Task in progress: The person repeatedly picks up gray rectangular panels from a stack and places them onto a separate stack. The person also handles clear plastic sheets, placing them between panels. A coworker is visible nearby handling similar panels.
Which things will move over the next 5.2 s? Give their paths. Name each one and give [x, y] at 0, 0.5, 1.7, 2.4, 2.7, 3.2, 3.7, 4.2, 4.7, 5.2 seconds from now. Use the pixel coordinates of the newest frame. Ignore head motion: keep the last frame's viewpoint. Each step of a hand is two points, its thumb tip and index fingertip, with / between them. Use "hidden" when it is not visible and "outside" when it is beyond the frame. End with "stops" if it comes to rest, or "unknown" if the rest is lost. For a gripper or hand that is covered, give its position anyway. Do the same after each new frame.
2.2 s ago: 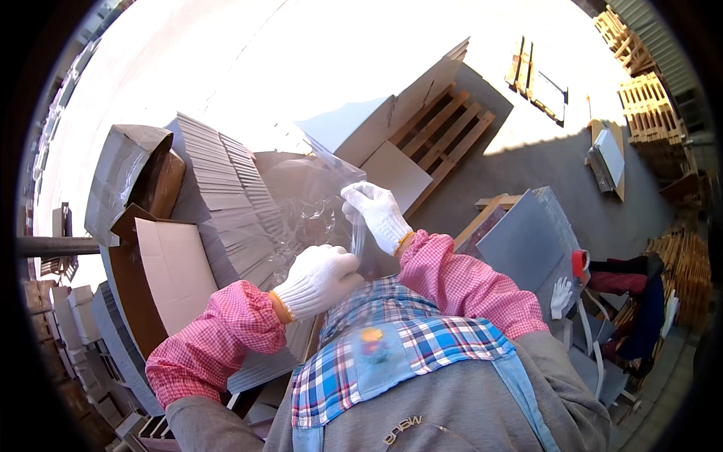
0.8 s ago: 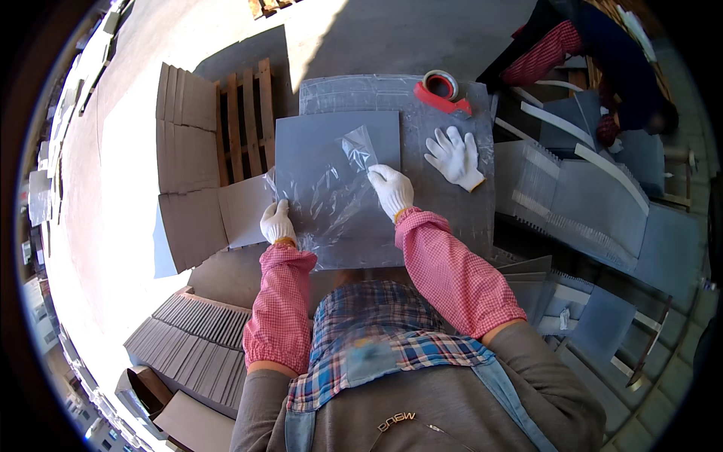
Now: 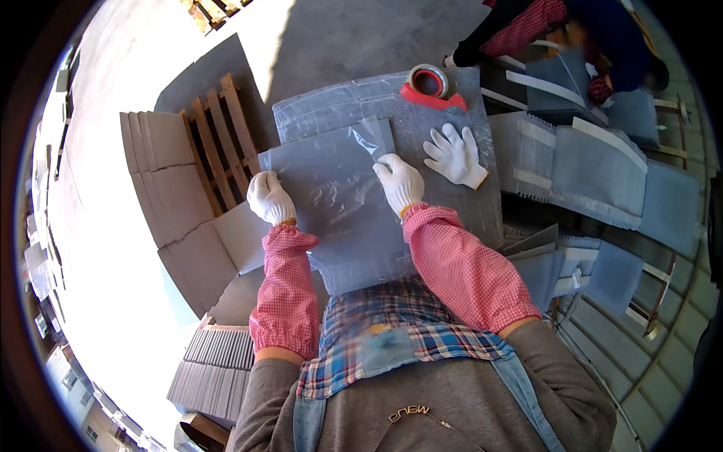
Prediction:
clear plastic sheet: [333, 198] [338, 197] [327, 206] [322, 203] [319, 202] [313, 191] [319, 195] [316, 191] [301, 199] [293, 200]
gray rectangular panel: [531, 277] [531, 277] [518, 289] [513, 286] [515, 287] [536, 303] [558, 323] [544, 297] [375, 205] [297, 177]
left hand: [271, 175]/[273, 177] [350, 203]/[336, 171] [335, 199]/[332, 145] [322, 195]/[326, 141] [323, 198]/[324, 141] [335, 204]/[328, 147] [370, 188]/[341, 151] [384, 176]/[364, 142] [370, 172]/[342, 139] [359, 169]/[332, 140]
right hand: [377, 165]/[382, 164] [381, 166]/[398, 142] [491, 327]/[493, 333] [492, 321]/[484, 322] [499, 325]/[489, 325] [528, 336]/[518, 330] [565, 351]/[564, 338] [569, 351]/[566, 343] [496, 289]/[494, 258] [415, 224]/[404, 193]

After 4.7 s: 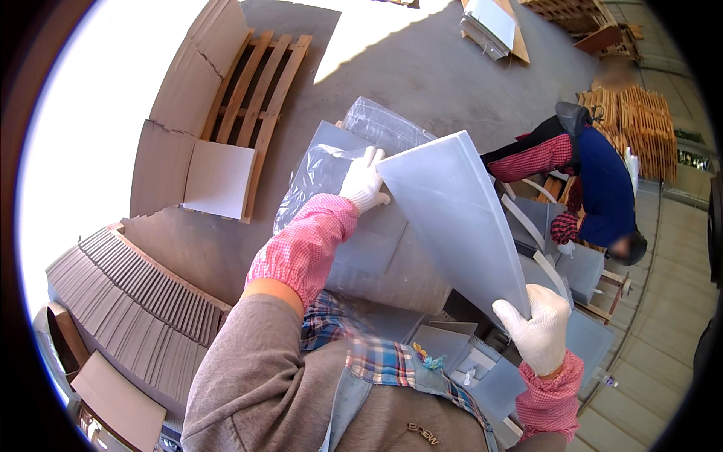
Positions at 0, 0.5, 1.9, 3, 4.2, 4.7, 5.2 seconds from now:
gray rectangular panel: [458, 220] [421, 167] [357, 199] [353, 193] stops
left hand: [391, 201]/[388, 163] [387, 193]/[384, 158] [378, 300]/[389, 284] [311, 168]/[300, 175] [297, 204]/[270, 184] [250, 269]/[218, 263] [188, 297]/[167, 299]
right hand: [499, 308]/[506, 287] [484, 243]/[486, 224] [373, 259]/[372, 240] [382, 227]/[409, 217] [405, 353]/[414, 356] [417, 346]/[426, 342] [416, 321]/[425, 317]

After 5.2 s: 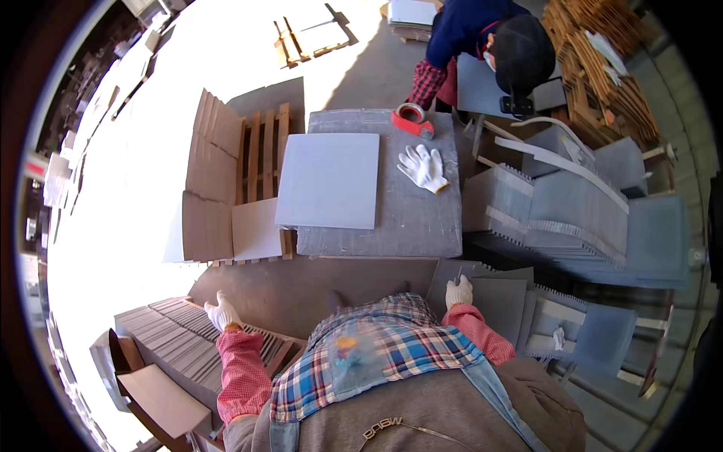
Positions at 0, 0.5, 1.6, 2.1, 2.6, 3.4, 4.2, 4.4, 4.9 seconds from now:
clear plastic sheet: hidden hidden hidden hidden hidden [110, 382] [165, 345] [168, 337] [176, 322]
left hand: [221, 288]/[208, 299] [259, 266]/[244, 266] [89, 314]/[91, 323] [141, 414]/[147, 427] [153, 410]/[157, 412] [92, 364]/[98, 361] [126, 312]/[138, 317] [131, 311]/[143, 318] [134, 316]/[141, 321]
right hand: [452, 284]/[463, 279] [431, 356]/[437, 360] [369, 231]/[375, 223] [330, 228]/[336, 222] [304, 230]/[309, 226] [184, 303]/[188, 301] [140, 310]/[145, 312] [146, 308]/[150, 307] [166, 281]/[168, 282]

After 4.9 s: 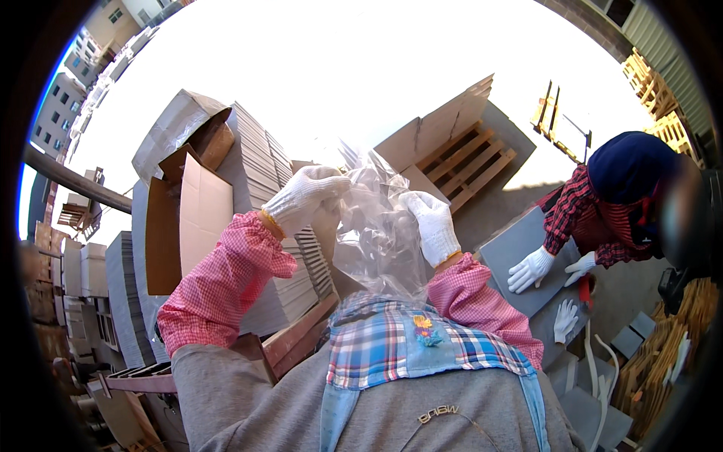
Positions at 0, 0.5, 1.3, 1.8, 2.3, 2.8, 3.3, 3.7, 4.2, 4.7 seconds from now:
clear plastic sheet: [378, 237] [419, 245] [416, 279] [431, 284] [451, 270] [443, 242] [477, 231] [497, 259] [519, 274] [526, 269]
crumpled clear plastic sheet: [352, 175] [120, 181] [160, 210] [181, 136] [343, 106] [362, 108] hidden hidden hidden hidden
open cardboard box of plastic sheets: [186, 224] [186, 224] [192, 232] [255, 118] [361, 108] [375, 107] [385, 119] stops
left hand: [343, 177]/[342, 188] [114, 206]/[117, 215] [196, 234]/[188, 234] [240, 133]/[227, 130] [363, 126]/[360, 128] [376, 126]/[361, 122] [473, 190]/[463, 169] [497, 203]/[490, 230] [523, 233]/[518, 235] [522, 222]/[519, 222]
right hand: [409, 197]/[401, 195] [445, 250]/[442, 250] [445, 270]/[442, 270] [459, 276]/[456, 275] [485, 274]/[480, 276] [483, 246]/[478, 247] [511, 248]/[510, 245] [525, 285]/[524, 282] [543, 292]/[541, 291] [552, 284]/[556, 283]

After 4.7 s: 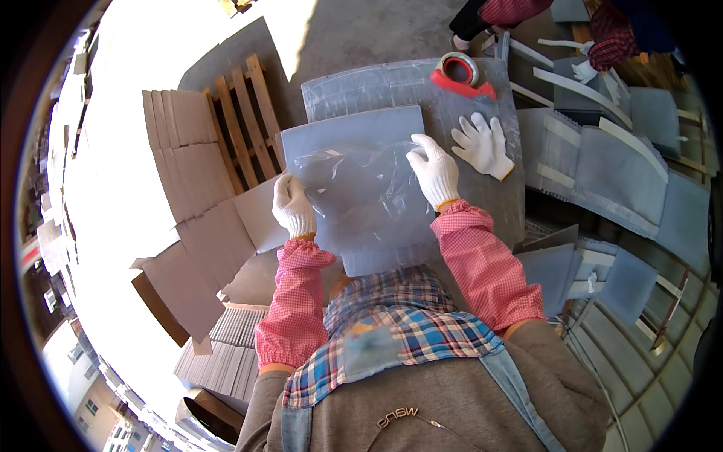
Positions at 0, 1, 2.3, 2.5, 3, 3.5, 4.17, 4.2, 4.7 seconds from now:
clear plastic sheet: [361, 198] [357, 207] [367, 186] [365, 188] [374, 192] [357, 184] [356, 182] [354, 180] [345, 178]
left hand: [292, 177]/[294, 176] [380, 191]/[382, 181] [387, 161]/[380, 127] [387, 160]/[380, 126] [386, 155]/[378, 123] [383, 154]/[378, 124] [369, 148]/[365, 111] [368, 147]/[364, 110] [361, 145]/[362, 102]
right hand: [408, 153]/[414, 138] [408, 139]/[410, 115] [436, 129]/[438, 138] [420, 200]/[430, 196] [435, 218]/[445, 209] [396, 134]/[398, 123] [443, 257]/[461, 247] [452, 264]/[469, 255] [506, 281]/[523, 274]

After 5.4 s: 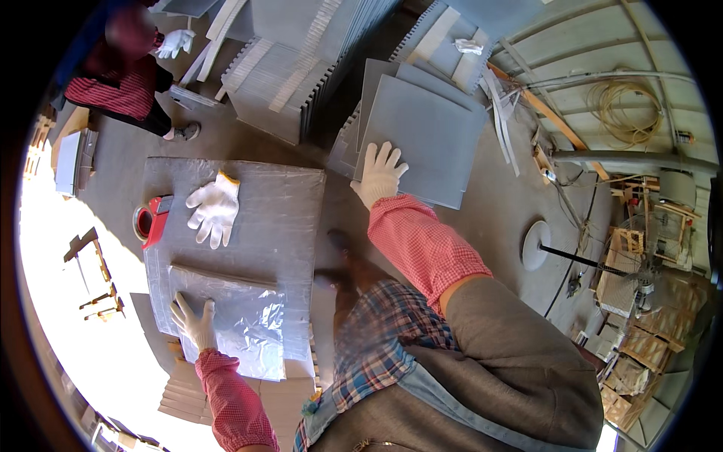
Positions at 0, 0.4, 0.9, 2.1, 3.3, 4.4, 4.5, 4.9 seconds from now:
gray rectangular panel: [418, 139] [418, 139] [438, 134] [287, 236] [227, 320] [227, 326] stops
left hand: [208, 303]/[175, 293] [213, 302]/[177, 291] [215, 300]/[179, 291] [191, 303]/[170, 300] [238, 360]/[251, 359] [280, 435]/[286, 437] outside outside
right hand: [359, 181]/[375, 146] [362, 170]/[375, 149] [391, 144]/[393, 137] [340, 275]/[336, 220] [210, 283]/[222, 248] [331, 327]/[332, 310] [325, 318]/[324, 302] [319, 337]/[319, 321]

